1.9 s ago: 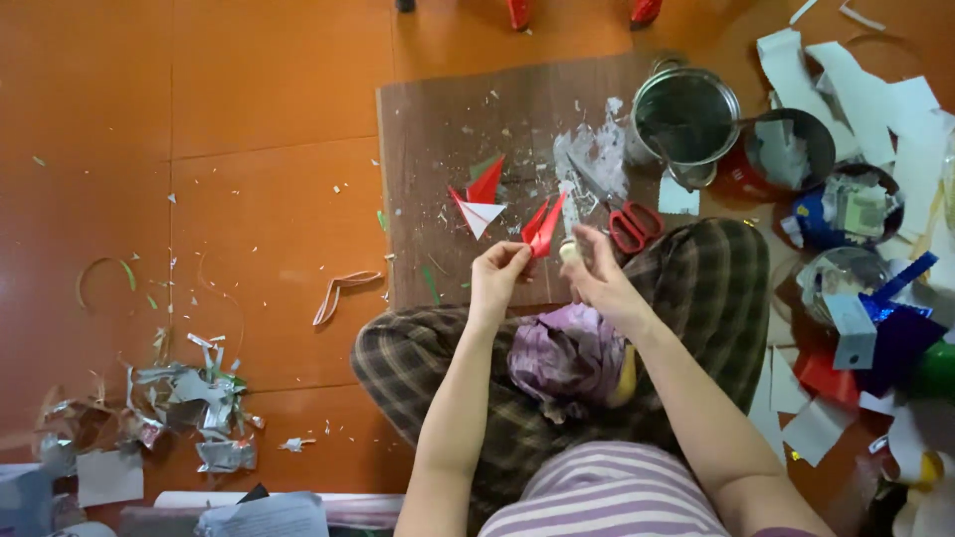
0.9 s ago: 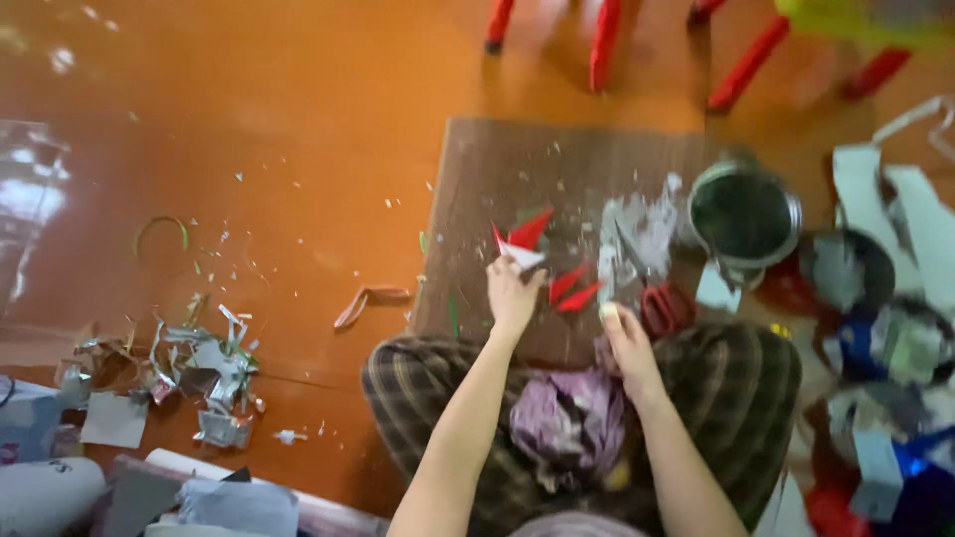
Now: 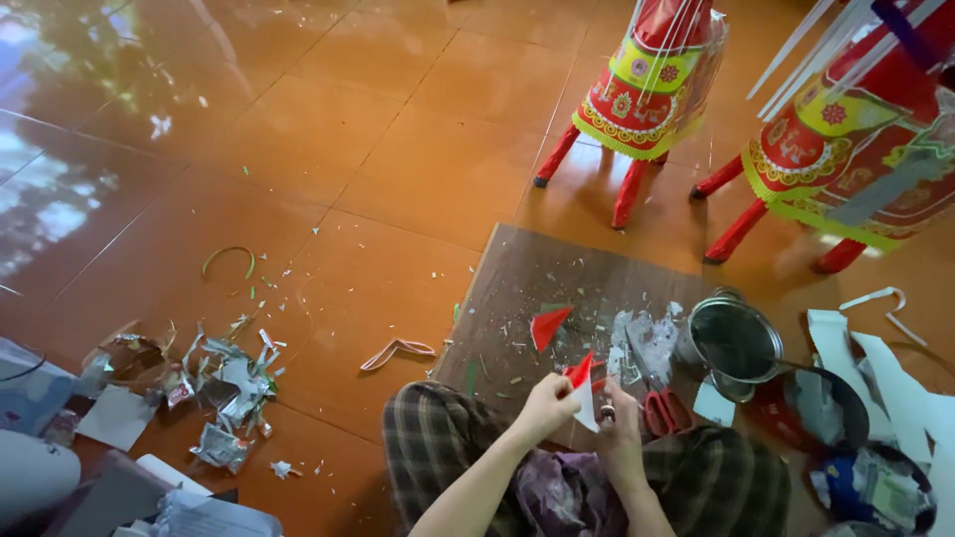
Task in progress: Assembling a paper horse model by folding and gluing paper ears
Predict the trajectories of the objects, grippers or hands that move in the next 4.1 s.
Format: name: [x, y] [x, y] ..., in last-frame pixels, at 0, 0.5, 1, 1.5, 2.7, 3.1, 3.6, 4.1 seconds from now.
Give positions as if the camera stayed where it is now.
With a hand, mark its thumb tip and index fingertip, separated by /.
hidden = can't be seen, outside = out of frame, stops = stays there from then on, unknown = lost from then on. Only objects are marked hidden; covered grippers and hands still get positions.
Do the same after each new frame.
red folded paper ear: [582, 391] [597, 399] [606, 395] [591, 410] [589, 373] [605, 398] [594, 396] [579, 377]
small cream stapler: [606, 413] [615, 428] [625, 444] [618, 444] [620, 417] [582, 424] [581, 422] [607, 409]
left hand: [574, 404]/[568, 403] [582, 399]/[584, 397] [584, 384]/[588, 389] [590, 410]/[595, 393] [560, 387]/[561, 389] [567, 408]/[570, 407] [553, 415]/[562, 407] [526, 337]/[520, 328]
right hand: [591, 426]/[607, 379] [620, 405]/[613, 406] [637, 401]/[630, 392] [596, 420]/[597, 418] [620, 397]/[613, 385] [573, 422]/[578, 416] [570, 419]/[576, 413] [603, 403]/[597, 393]

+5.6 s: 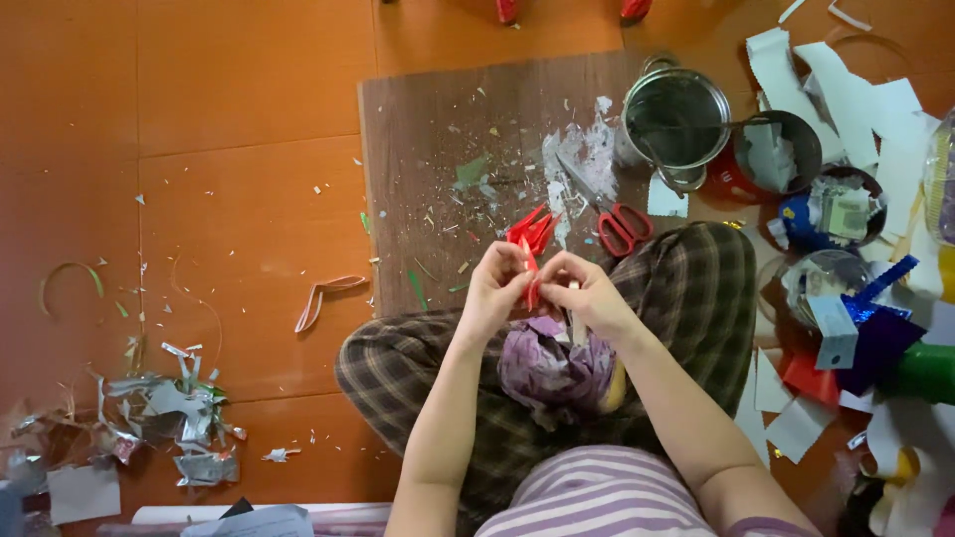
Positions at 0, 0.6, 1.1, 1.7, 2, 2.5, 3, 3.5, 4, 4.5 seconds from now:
red folded paper ear: [530, 276] [564, 245] [541, 237] [571, 263] [550, 267] [525, 249] [537, 257] [531, 250] [517, 231] [514, 236]
small cream stapler: [575, 316] [581, 288] [587, 266] [539, 284] [552, 256] [571, 214] stops
left hand: [538, 277]/[529, 257] [542, 277]/[542, 277] [523, 253]/[528, 259] [534, 269]/[546, 254] [525, 270]/[524, 278] [500, 261]/[497, 256] [505, 265]/[504, 259] [500, 260]/[501, 257] [496, 252]/[498, 243] [495, 260]/[505, 250]
right hand: [541, 291]/[542, 280] [550, 272]/[558, 259] [605, 233]/[585, 233] [535, 287]/[540, 282] [515, 311]/[524, 299] [588, 242]/[594, 208] [570, 244]/[577, 227] [725, 240]/[723, 231] [604, 127]/[626, 116] [597, 122]/[625, 87]

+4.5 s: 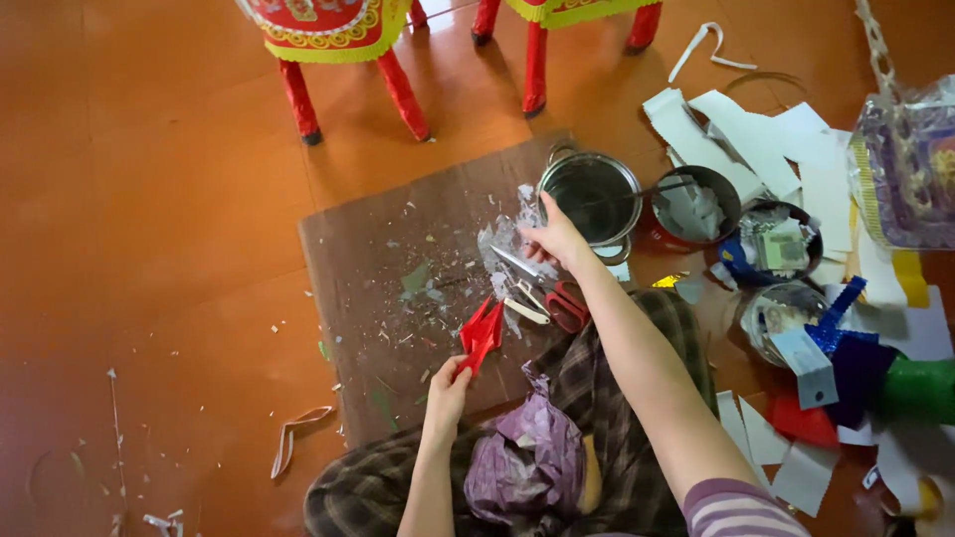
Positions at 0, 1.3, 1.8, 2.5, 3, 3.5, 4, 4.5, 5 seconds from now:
red folded paper ear: [473, 355] [505, 412] [490, 379] stops
bunch of blue foil and paper scraps: [818, 348] [818, 348] [818, 348] [802, 347] [791, 350] [815, 238] [798, 216] stops
left hand: [467, 373]/[475, 361] [500, 413]/[504, 407] [479, 393]/[487, 387] [480, 389]/[483, 383] [480, 388]/[483, 382] [479, 389]/[486, 384] stops
right hand: [524, 230]/[541, 192] [534, 427]/[536, 429] [754, 366]/[756, 362] [776, 368]/[788, 354] [762, 358]/[767, 362] [864, 234]/[857, 210] [826, 289]/[845, 261] [779, 353]/[776, 351] [761, 372]/[747, 360]

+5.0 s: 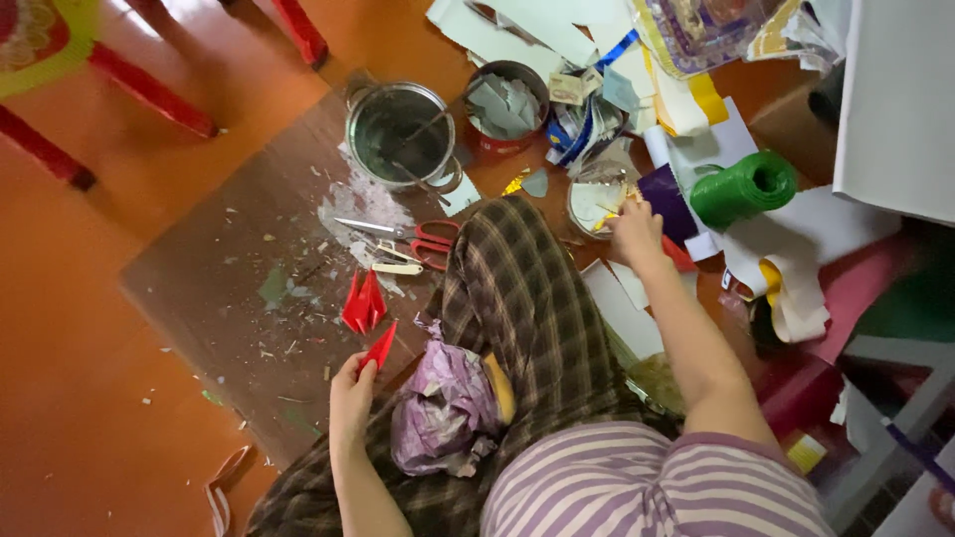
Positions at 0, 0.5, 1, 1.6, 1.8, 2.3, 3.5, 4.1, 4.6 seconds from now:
red folded paper ear: [379, 349] [379, 336] [341, 356] [344, 357] [343, 359] [331, 389] [318, 363] [325, 361] [331, 348]
gold foil strip: [628, 198] [487, 226] [367, 325] [390, 312] [393, 312] [379, 355] [360, 323] [364, 317] [380, 286]
left hand: [370, 365]/[377, 357] [377, 348]/[383, 336] [367, 354]/[371, 336] [363, 357]/[369, 354] [364, 360]/[371, 360] [358, 366]/[364, 358] [352, 355]/[350, 348] [357, 353]/[360, 348] [346, 367]/[346, 352]
right hand: [615, 229]/[602, 223] [491, 267]/[490, 244] [368, 346]/[370, 338] [383, 317]/[389, 312] [382, 314]/[390, 309] [383, 368]/[351, 316] [350, 342]/[356, 303] [354, 344]/[354, 299] [368, 308]/[368, 277]

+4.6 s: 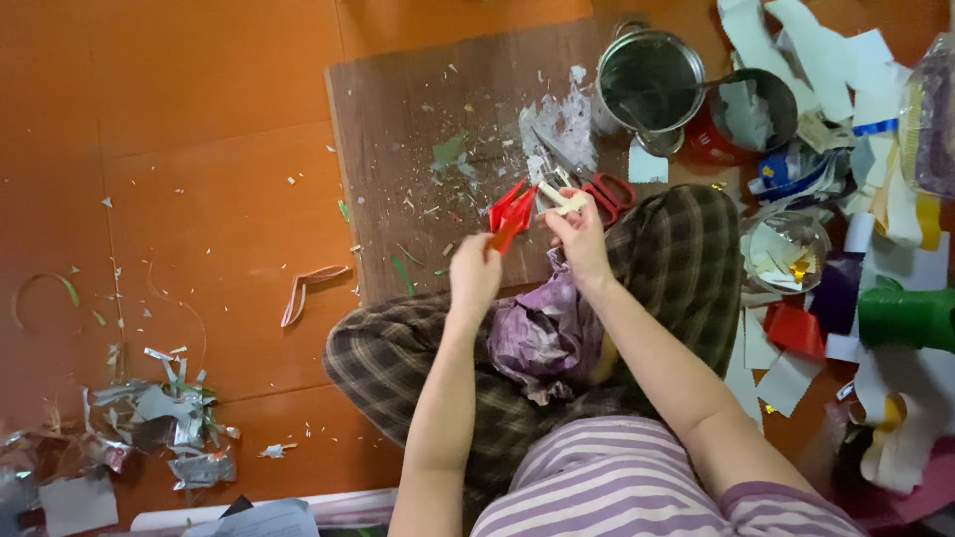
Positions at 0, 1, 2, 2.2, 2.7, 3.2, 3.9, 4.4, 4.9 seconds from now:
red folded paper ear: [506, 206] [476, 183] [508, 226] [503, 222] [540, 230] [541, 234] [551, 233] [537, 204] [536, 210]
red folded paper ear: [510, 225] [446, 258] stops
gold foil strip: [569, 204] [578, 113] [552, 251] [571, 241] [570, 219] [548, 214] [539, 217] stops
left hand: [491, 252]/[497, 240] [497, 209]/[483, 205] [501, 238]/[514, 227] [486, 233]/[499, 224] [535, 241]/[549, 233] [526, 247]/[539, 241] [523, 252]/[545, 242] [522, 231]/[531, 209] [530, 225]/[538, 220]
right hand: [547, 215]/[562, 191] [561, 130]/[596, 96] [534, 231]/[513, 230] [562, 213]/[528, 218] [568, 189]/[579, 184] [575, 199]/[561, 188] [550, 217]/[555, 211] [536, 205]/[548, 193] [536, 209]/[537, 203]

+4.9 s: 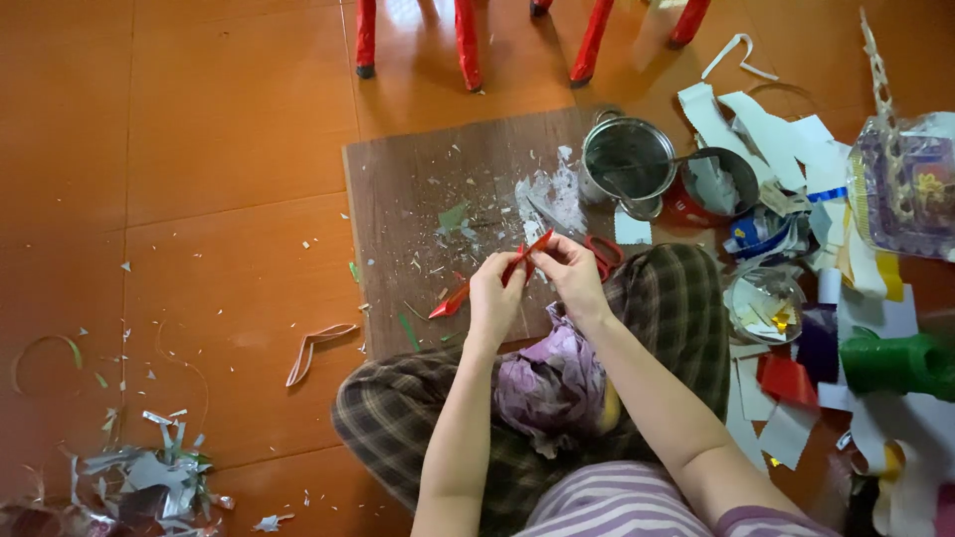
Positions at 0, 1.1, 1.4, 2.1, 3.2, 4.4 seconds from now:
red folded paper ear: [528, 254] [480, 247] [438, 250] [437, 246] [444, 313] [474, 307]
gold foil strip: [528, 260] [480, 252] [437, 249] [435, 245] [444, 313] hidden
red and yellow paper horse: [460, 33] [460, 33] [460, 33] outside [438, 157] [438, 157]
left hand: [524, 268]/[530, 263] [493, 279]/[486, 279] [463, 268]/[459, 273] [458, 261]/[456, 269] [450, 337]/[455, 323] [494, 324]/[493, 321]
right hand: [527, 255]/[529, 249] [483, 176]/[476, 188] [473, 71]/[478, 68] [455, 60]/[460, 38] [624, 236]/[630, 228] [642, 269]/[627, 253]

